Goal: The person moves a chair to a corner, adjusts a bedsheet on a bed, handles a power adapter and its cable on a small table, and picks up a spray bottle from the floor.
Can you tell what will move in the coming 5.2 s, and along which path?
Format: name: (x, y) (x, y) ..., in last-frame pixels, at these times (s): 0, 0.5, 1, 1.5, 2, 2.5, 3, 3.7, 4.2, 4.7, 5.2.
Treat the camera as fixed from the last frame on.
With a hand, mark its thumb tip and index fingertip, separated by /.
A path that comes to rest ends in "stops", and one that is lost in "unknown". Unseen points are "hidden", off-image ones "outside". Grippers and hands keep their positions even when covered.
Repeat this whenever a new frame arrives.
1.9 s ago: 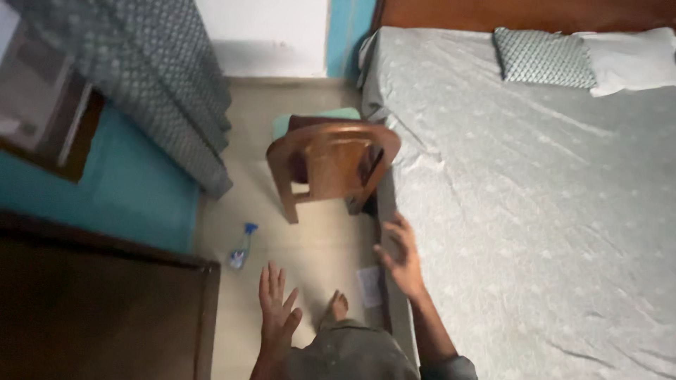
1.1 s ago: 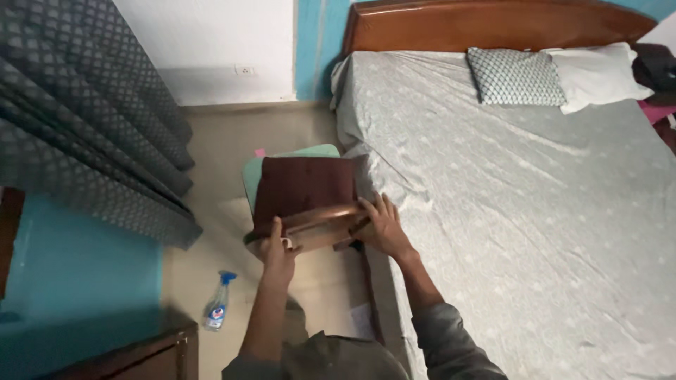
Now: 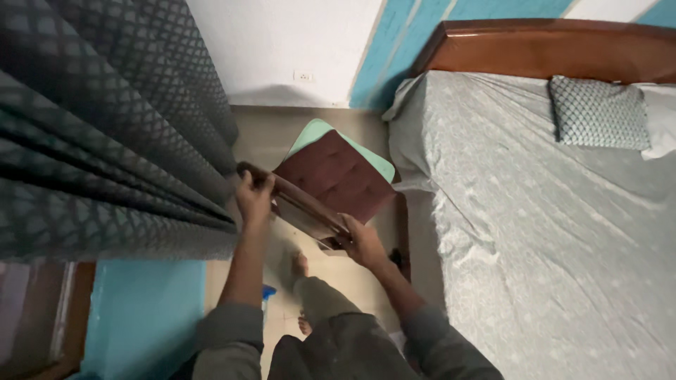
wooden chair with green padding: (315, 192) (287, 149) (260, 134) (246, 129) (235, 115) (233, 104) (232, 88) (221, 105) stops
maroon seat cushion: (336, 177) (305, 134) (284, 116) (265, 108) (255, 107) (249, 97) (254, 72) (262, 55) (267, 89) (280, 103) (289, 113)
left hand: (270, 175)/(256, 168) (224, 106)/(218, 101) (217, 179)/(220, 173) (207, 146)/(194, 137) (171, 102)/(164, 107) (171, 89)/(151, 84) (177, 66)/(157, 62) (223, 92)/(218, 76) (243, 127)/(231, 116) (260, 140)/(242, 128) (280, 133)/(270, 112)
right hand: (336, 239)/(340, 214) (274, 179)/(282, 160) (216, 141)/(223, 111) (181, 130)/(195, 93) (188, 138)/(186, 120) (250, 129)/(256, 122) (291, 128)/(295, 127) (295, 138)/(309, 137) (300, 130)/(309, 130) (321, 142)/(328, 135) (316, 138)/(328, 130)

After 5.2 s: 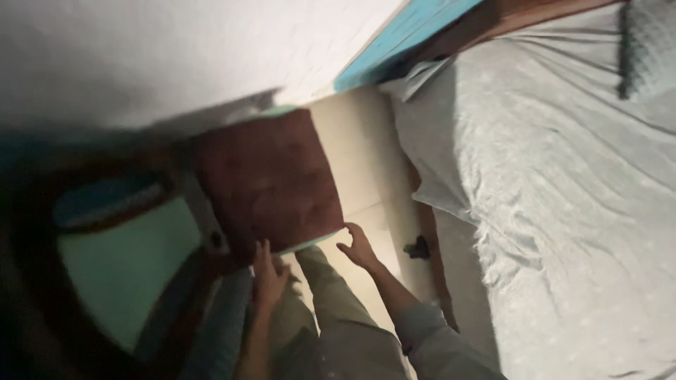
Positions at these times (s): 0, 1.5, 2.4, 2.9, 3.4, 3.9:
grey floral bedsheet: (576, 195) (576, 195) (576, 195) (576, 195) (546, 231) (533, 237)
left hand: (291, 264)/(265, 238) (383, 343)/(398, 305) (489, 300)/(490, 263) (524, 249)/(519, 218) (480, 218)/(474, 223) (449, 244)/(444, 249)
right hand: (335, 244)/(344, 220) outside (519, 357)/(532, 350) (534, 299)/(532, 304) (499, 292)/(488, 291) (490, 315)/(484, 315)

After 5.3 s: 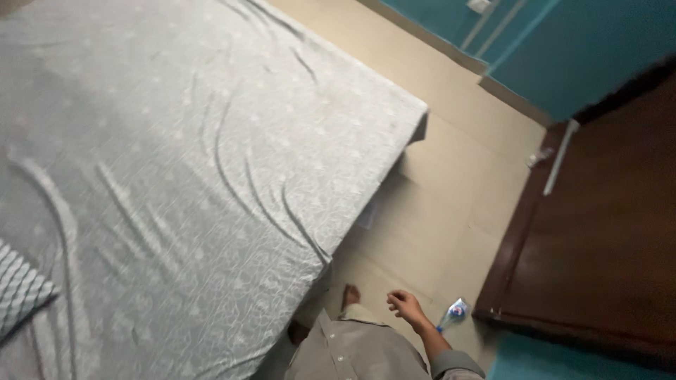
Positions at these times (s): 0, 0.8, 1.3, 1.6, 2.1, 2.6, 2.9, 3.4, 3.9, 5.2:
grey floral bedsheet: (169, 174) (169, 174) (169, 174) (169, 174) (169, 174) (169, 174) (302, 148) (300, 161) (299, 154) (174, 142)
left hand: (273, 346)/(273, 349) (404, 249)/(396, 245) (448, 182)/(432, 157) (489, 133)/(476, 108) (476, 108)/(460, 86) (477, 105)/(453, 103) (465, 113)/(444, 116) (463, 135)/(444, 141) (468, 132)/(446, 139) (473, 55)/(446, 62)
right hand: (386, 291)/(383, 292) (508, 266)/(502, 266) (509, 212)/(512, 207) (506, 149)/(508, 142) (467, 95)/(463, 91) (438, 97)/(435, 94) (417, 99)/(415, 99) (420, 101)/(423, 101) (440, 86)/(444, 88) (459, 46)/(445, 40)

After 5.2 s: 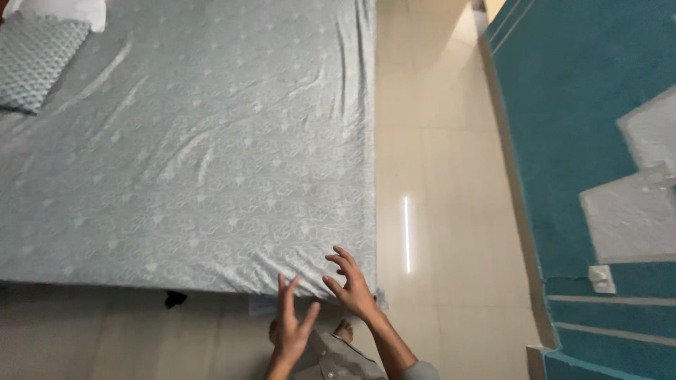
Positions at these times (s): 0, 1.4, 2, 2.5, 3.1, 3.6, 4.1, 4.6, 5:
left hand: (314, 303)/(294, 277) (304, 284)/(313, 276) (323, 302)/(339, 279) (389, 298)/(403, 281) (464, 308)/(472, 304) (471, 247)/(485, 241) (453, 157)/(453, 150) (470, 94)/(458, 82) (498, 30)/(481, 20)
right hand: (326, 280)/(329, 259) (351, 280)/(349, 276) (385, 319)/(381, 316) (457, 328)/(450, 323) (544, 341)/(538, 336) (525, 272)/(517, 269) (508, 159)/(500, 161) (507, 90)/(503, 91) (527, 27)/(527, 20)

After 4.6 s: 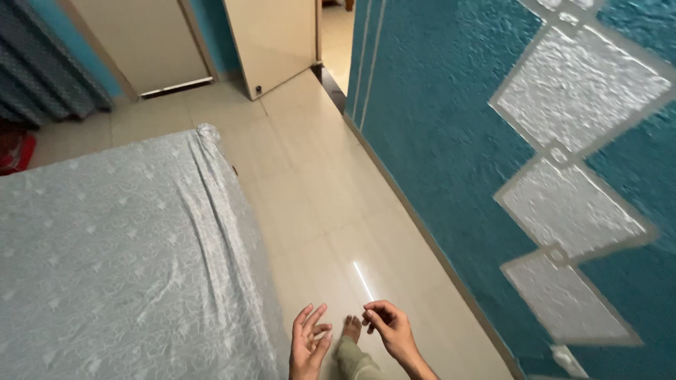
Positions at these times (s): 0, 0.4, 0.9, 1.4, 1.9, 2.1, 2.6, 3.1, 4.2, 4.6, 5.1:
left hand: (329, 333)/(311, 307) (327, 231)/(306, 216) (318, 168)/(304, 157) (287, 147)/(290, 134) (274, 80)/(268, 83) (264, 55)/(258, 64) (259, 73)/(247, 82) (221, 19)/(213, 27) outside (136, 10)/(122, 11) outside/(52, 4)
right hand: (369, 312)/(365, 310) (358, 212)/(355, 202) (343, 155)/(345, 138) (338, 131)/(339, 127) (311, 92)/(311, 88) (307, 62)/(305, 58) (287, 48)/(282, 44) (241, 15)/(238, 8) outside (142, 4)/(141, 5) (87, 1)/outside

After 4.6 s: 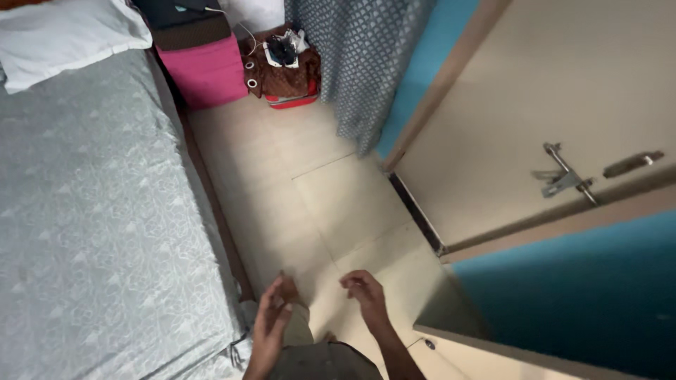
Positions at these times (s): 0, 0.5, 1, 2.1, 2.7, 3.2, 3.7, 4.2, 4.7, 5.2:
black power adapter with cable: (281, 51) (281, 51) (281, 51) (281, 51) (281, 51) (281, 51) (281, 51) (281, 50) (280, 45) (269, 15)
left hand: (289, 307)/(281, 281) (237, 200)/(245, 181) (233, 146)/(212, 132) (220, 13)/(199, 5) outside outside outside outside (241, 1)/(233, 5) outside
right hand: (351, 283)/(347, 280) (302, 209)/(308, 181) (267, 143)/(277, 120) (245, 20)/(250, 1) outside outside (271, 27)/(277, 24) (268, 46)/(281, 42) (268, 41)/(277, 39) (263, 1)/(267, 5)

